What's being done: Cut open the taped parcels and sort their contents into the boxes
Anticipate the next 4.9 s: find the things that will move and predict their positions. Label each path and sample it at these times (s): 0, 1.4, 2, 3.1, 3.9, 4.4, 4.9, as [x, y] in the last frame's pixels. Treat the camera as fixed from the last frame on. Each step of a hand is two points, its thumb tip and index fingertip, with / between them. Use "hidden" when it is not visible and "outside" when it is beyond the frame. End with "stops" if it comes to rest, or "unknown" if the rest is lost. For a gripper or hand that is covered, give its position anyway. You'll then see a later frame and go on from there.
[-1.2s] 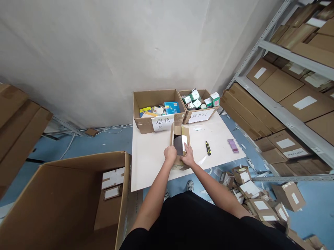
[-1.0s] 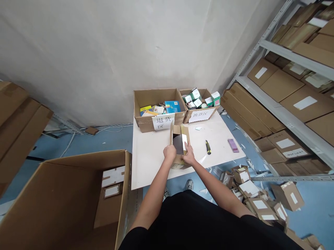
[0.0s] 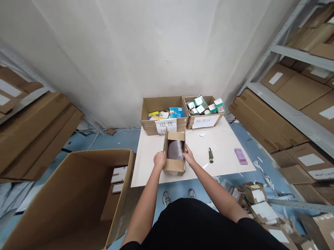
medium brown cardboard box: [175, 153] [174, 159] [172, 153] [159, 153] [161, 151] [158, 151] [146, 151]
magenta book: hidden [170, 157] [170, 157] [158, 157] [161, 162] [159, 158] [161, 131]
white translucent wrapping sheet: [175, 150] [175, 150] [175, 150] [157, 160] [162, 164] [157, 160] [160, 139]
left hand: [164, 154]/[164, 157] [174, 180]/[171, 170] [173, 176]/[169, 174] [158, 175]/[155, 173] [160, 173]/[157, 171] [158, 171]/[156, 169] [144, 169]/[141, 169]
right hand: [182, 156]/[183, 144] [183, 149]/[179, 146] [175, 141]/[173, 130] [155, 158]/[152, 147] [158, 158]/[156, 150] [157, 151]/[155, 151] [167, 126]/[166, 126]

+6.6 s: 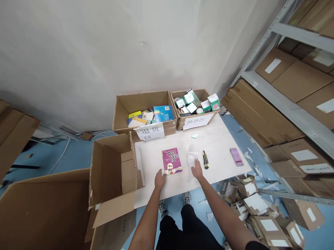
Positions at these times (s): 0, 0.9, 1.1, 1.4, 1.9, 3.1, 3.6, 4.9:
magenta book: [172, 160] [171, 149] [168, 140] [165, 136] [173, 128] [166, 129] [173, 127] [177, 133]
white translucent wrapping sheet: [194, 158] [194, 165] stops
left hand: [164, 174]/[162, 170] [173, 166]/[169, 160] [168, 169]/[161, 151] [162, 174]/[155, 150] [176, 163]/[171, 145] [166, 171]/[153, 141] [172, 156]/[165, 142] [191, 161]/[175, 137]
right hand: [191, 168]/[194, 159] [185, 157]/[184, 147] [188, 155]/[184, 145] [192, 161]/[184, 144] [192, 161]/[188, 137] [203, 163]/[194, 140] [201, 161]/[194, 139] [217, 158]/[208, 136]

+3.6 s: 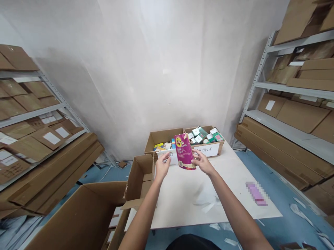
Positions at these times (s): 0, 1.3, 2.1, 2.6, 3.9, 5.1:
magenta book: [185, 151] [187, 158] [181, 151] [160, 147] stops
white translucent wrapping sheet: [206, 197] [206, 197] [206, 197] [206, 197] [214, 194] [153, 165]
left hand: [175, 158]/[172, 152] [186, 163]/[179, 150] [169, 150]/[166, 141] [157, 139]/[156, 135] unknown
right hand: [190, 161]/[189, 150] [205, 165]/[202, 152] [185, 147]/[184, 141] [180, 137]/[181, 134] [217, 206]/[216, 202] [143, 174]/[147, 169]

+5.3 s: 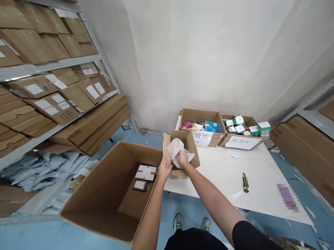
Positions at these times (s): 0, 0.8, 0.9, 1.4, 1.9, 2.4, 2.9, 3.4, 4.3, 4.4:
medium brown cardboard box: [181, 153] [181, 154] [181, 153] [214, 150] outside outside outside outside hidden hidden
white translucent wrapping sheet: [178, 151] [180, 160] [180, 160] [180, 160] [180, 160] [180, 160] hidden hidden hidden hidden
left hand: [172, 167]/[169, 156] [179, 179]/[177, 173] [177, 176]/[177, 174] [209, 179]/[210, 180] outside unknown
right hand: [176, 160]/[175, 157] [193, 177]/[191, 171] [194, 176]/[191, 172] [228, 185]/[227, 180] outside unknown

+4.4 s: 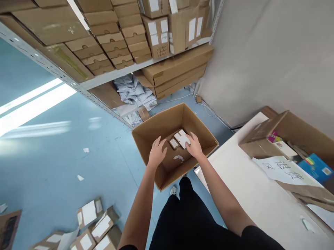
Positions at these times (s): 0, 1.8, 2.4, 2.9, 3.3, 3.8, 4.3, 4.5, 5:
small brown parcel with white label: [174, 143] [174, 142] [173, 144] [168, 127] [207, 131] [305, 206] [275, 212] [267, 204] [262, 202]
right hand: [186, 143]/[185, 134] [178, 148]/[178, 143] [177, 147]/[176, 144] [175, 132]/[171, 130] [212, 144]/[208, 136] [296, 219]/[296, 209] [279, 237]/[279, 221] outside/[315, 247] outside/[292, 249]

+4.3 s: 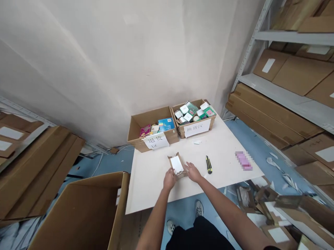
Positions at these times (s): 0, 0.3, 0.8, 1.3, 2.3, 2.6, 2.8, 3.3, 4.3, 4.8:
small brown parcel with white label: [177, 165] [177, 165] [178, 165] [178, 165] [179, 164] [178, 165] [180, 167] [187, 172] [178, 168] [173, 166]
yellow and black utility knife: [209, 165] [209, 164] [210, 162] [195, 155] [182, 175] [183, 176] [193, 171] [194, 171] [191, 173] [190, 171]
left hand: [175, 177]/[176, 169] [173, 173]/[172, 160] [174, 174]/[173, 162] [176, 176]/[173, 163] [178, 175]/[176, 162] [177, 175]/[175, 163] [184, 173]/[179, 168] [186, 184]/[183, 167] unknown
right hand: [190, 173]/[184, 166] [203, 162]/[199, 154] [210, 166]/[211, 162] [196, 161]/[196, 155] [186, 182]/[184, 175] [186, 181]/[185, 173] [195, 176]/[196, 168] [197, 176]/[195, 168] [193, 179]/[193, 171] [191, 177]/[191, 167]

